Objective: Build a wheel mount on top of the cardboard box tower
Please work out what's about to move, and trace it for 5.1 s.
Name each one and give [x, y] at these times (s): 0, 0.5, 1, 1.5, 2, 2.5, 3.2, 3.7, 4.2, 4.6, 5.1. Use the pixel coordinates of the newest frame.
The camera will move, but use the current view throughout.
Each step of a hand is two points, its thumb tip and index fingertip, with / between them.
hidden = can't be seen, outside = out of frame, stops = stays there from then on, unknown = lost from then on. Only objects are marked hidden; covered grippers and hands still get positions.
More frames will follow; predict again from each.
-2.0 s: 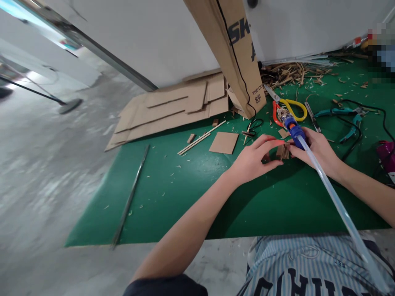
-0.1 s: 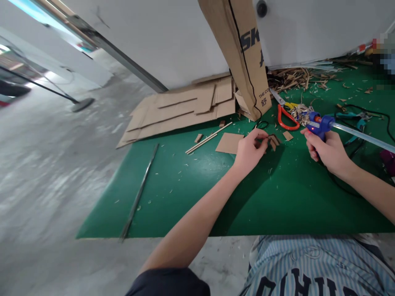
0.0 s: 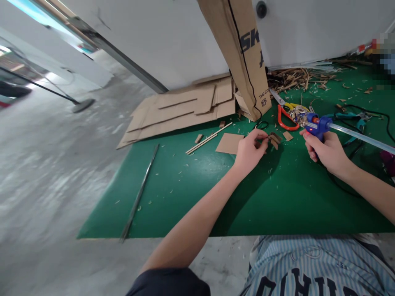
blue hot glue gun: [317, 126] [319, 128] [310, 135] [310, 136] [310, 136] [310, 136] [311, 135] [311, 134] [318, 128] [315, 130] [313, 131]
glued cardboard bracket: [274, 140] [270, 132] [271, 134] [270, 134] [269, 133] [268, 131] [266, 129] [264, 128] [281, 142] [284, 146] [286, 147]
left hand: [267, 141]/[267, 140] [261, 133]/[259, 134] [266, 132]/[261, 135] [265, 133]/[261, 135] [264, 133]/[260, 135] [261, 132]/[259, 134] [258, 130]/[254, 133] [256, 128]/[252, 132] [275, 141]/[270, 144] [278, 145]/[273, 147] [282, 146]/[275, 146]
right hand: [300, 132]/[308, 141] [303, 136]/[301, 143] [297, 145]/[303, 155] [295, 147]/[303, 156] [293, 147]/[305, 156] [293, 147]/[306, 156] [293, 146]/[306, 155] [295, 143]/[302, 154] [294, 142]/[298, 136] [293, 145]/[295, 138] [292, 147]/[295, 139]

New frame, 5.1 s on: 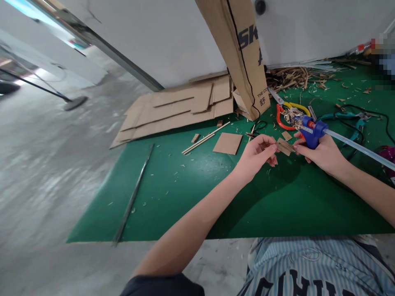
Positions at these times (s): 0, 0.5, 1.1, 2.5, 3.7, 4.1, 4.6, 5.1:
blue hot glue gun: [312, 131] [315, 126] [329, 125] [298, 158] [299, 156] [300, 155] [302, 154] [302, 151]
glued cardboard bracket: [285, 147] [287, 148] [272, 132] [271, 130] [270, 128] [268, 126] stops
left hand: [281, 146]/[274, 146] [285, 153]/[285, 141] [270, 139]/[265, 129] [267, 139]/[265, 127] [265, 137]/[263, 125] [264, 135]/[261, 123] [262, 133]/[259, 121] [261, 132]/[257, 120]
right hand: [292, 148]/[294, 140] [293, 147]/[297, 138] [308, 132]/[309, 131] [294, 158]/[297, 155] [297, 157]/[301, 156] [299, 155]/[304, 155] [299, 155]/[307, 155] [300, 153]/[300, 148]

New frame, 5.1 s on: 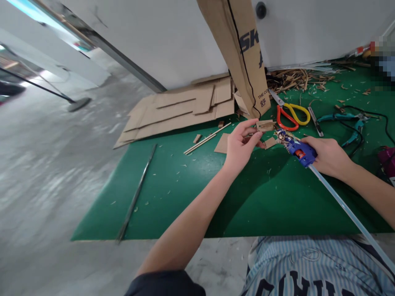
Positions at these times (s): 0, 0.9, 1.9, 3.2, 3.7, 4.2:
blue hot glue gun: [301, 151] [297, 160] stops
left hand: [261, 133]/[258, 121] [264, 140]/[266, 128] stops
right hand: [300, 153]/[300, 148] [296, 160]/[292, 151] [295, 158]/[294, 149] [297, 159]/[298, 153] stops

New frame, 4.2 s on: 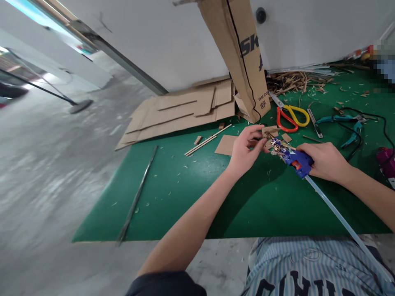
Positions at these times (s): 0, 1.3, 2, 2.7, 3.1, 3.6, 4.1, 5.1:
blue hot glue gun: [297, 161] [298, 161] [300, 158] [301, 131] [298, 131] stops
glued cardboard bracket: [270, 132] [268, 131] [265, 128] [259, 124] [274, 135] [281, 142] [283, 142] [285, 143]
left hand: [266, 140]/[264, 128] [265, 139]/[262, 127] [260, 135]/[258, 124] [256, 131]/[250, 122] [268, 144]/[268, 132] [274, 151]/[279, 139] [280, 151]/[280, 141] [281, 152]/[279, 144]
right hand: [297, 161]/[296, 154] [295, 160]/[294, 151] [296, 159]/[297, 151] [307, 138]/[305, 122] [299, 144]/[293, 132] [292, 147]/[289, 147] [293, 146]/[289, 147] [297, 144]/[290, 144]

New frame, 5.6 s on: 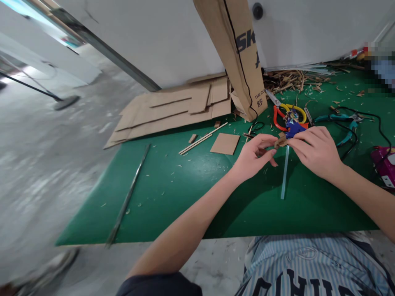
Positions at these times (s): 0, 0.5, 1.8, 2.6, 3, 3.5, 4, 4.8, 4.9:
blue hot glue gun: [294, 128] [294, 128] [294, 128] [294, 128] [294, 130] [296, 128] [299, 123] [295, 119] [295, 119]
glued cardboard bracket: [282, 141] [281, 141] [259, 132] stops
small cardboard rectangle: [267, 142] [267, 142] [267, 142] [267, 142] [267, 142] [268, 141] [271, 135] [268, 136] [268, 139]
cardboard wheel on wooden axle: [248, 134] [248, 134] hidden hidden [235, 128] [233, 130] stops
left hand: [279, 151]/[278, 142] [278, 151]/[276, 140] [258, 136]/[257, 127] [258, 137]/[257, 129] [256, 139]/[254, 135] [264, 147]/[259, 146] [267, 142]/[265, 138] [262, 140]/[261, 138] [263, 143]/[263, 140]
right hand: [295, 143]/[287, 144] [294, 143]/[288, 144] [298, 142]/[294, 135] [295, 145]/[292, 137] [301, 141]/[297, 127] [307, 135]/[303, 122] [309, 133]/[306, 114] [286, 139]/[287, 136] [286, 136]/[286, 136]

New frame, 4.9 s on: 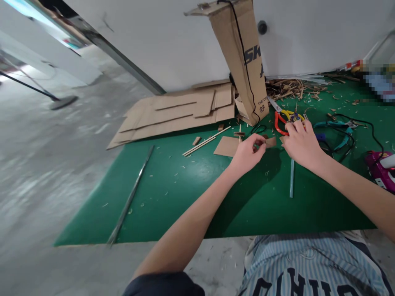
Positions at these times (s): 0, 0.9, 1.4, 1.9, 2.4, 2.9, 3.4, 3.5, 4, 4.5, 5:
blue hot glue gun: [297, 123] [297, 123] [298, 132] [295, 144] [298, 149] [297, 149] [297, 150] [296, 149] [298, 151] [297, 153] [297, 156]
small cardboard square: [283, 140] [269, 136] [259, 134] [258, 133] [262, 135] [262, 135] [262, 135] [262, 135] stops
left hand: [265, 146]/[265, 143] [267, 145]/[266, 145] [261, 136]/[257, 135] [260, 134]/[253, 133] stops
right hand: [286, 140]/[286, 140] [285, 147]/[286, 144] [307, 138]/[305, 121] [291, 147]/[290, 137] [286, 154]/[293, 148] [284, 153]/[292, 149] [284, 154]/[293, 149] [283, 155]/[292, 149] [284, 157]/[293, 150] [282, 160]/[293, 153] [282, 161]/[294, 155]

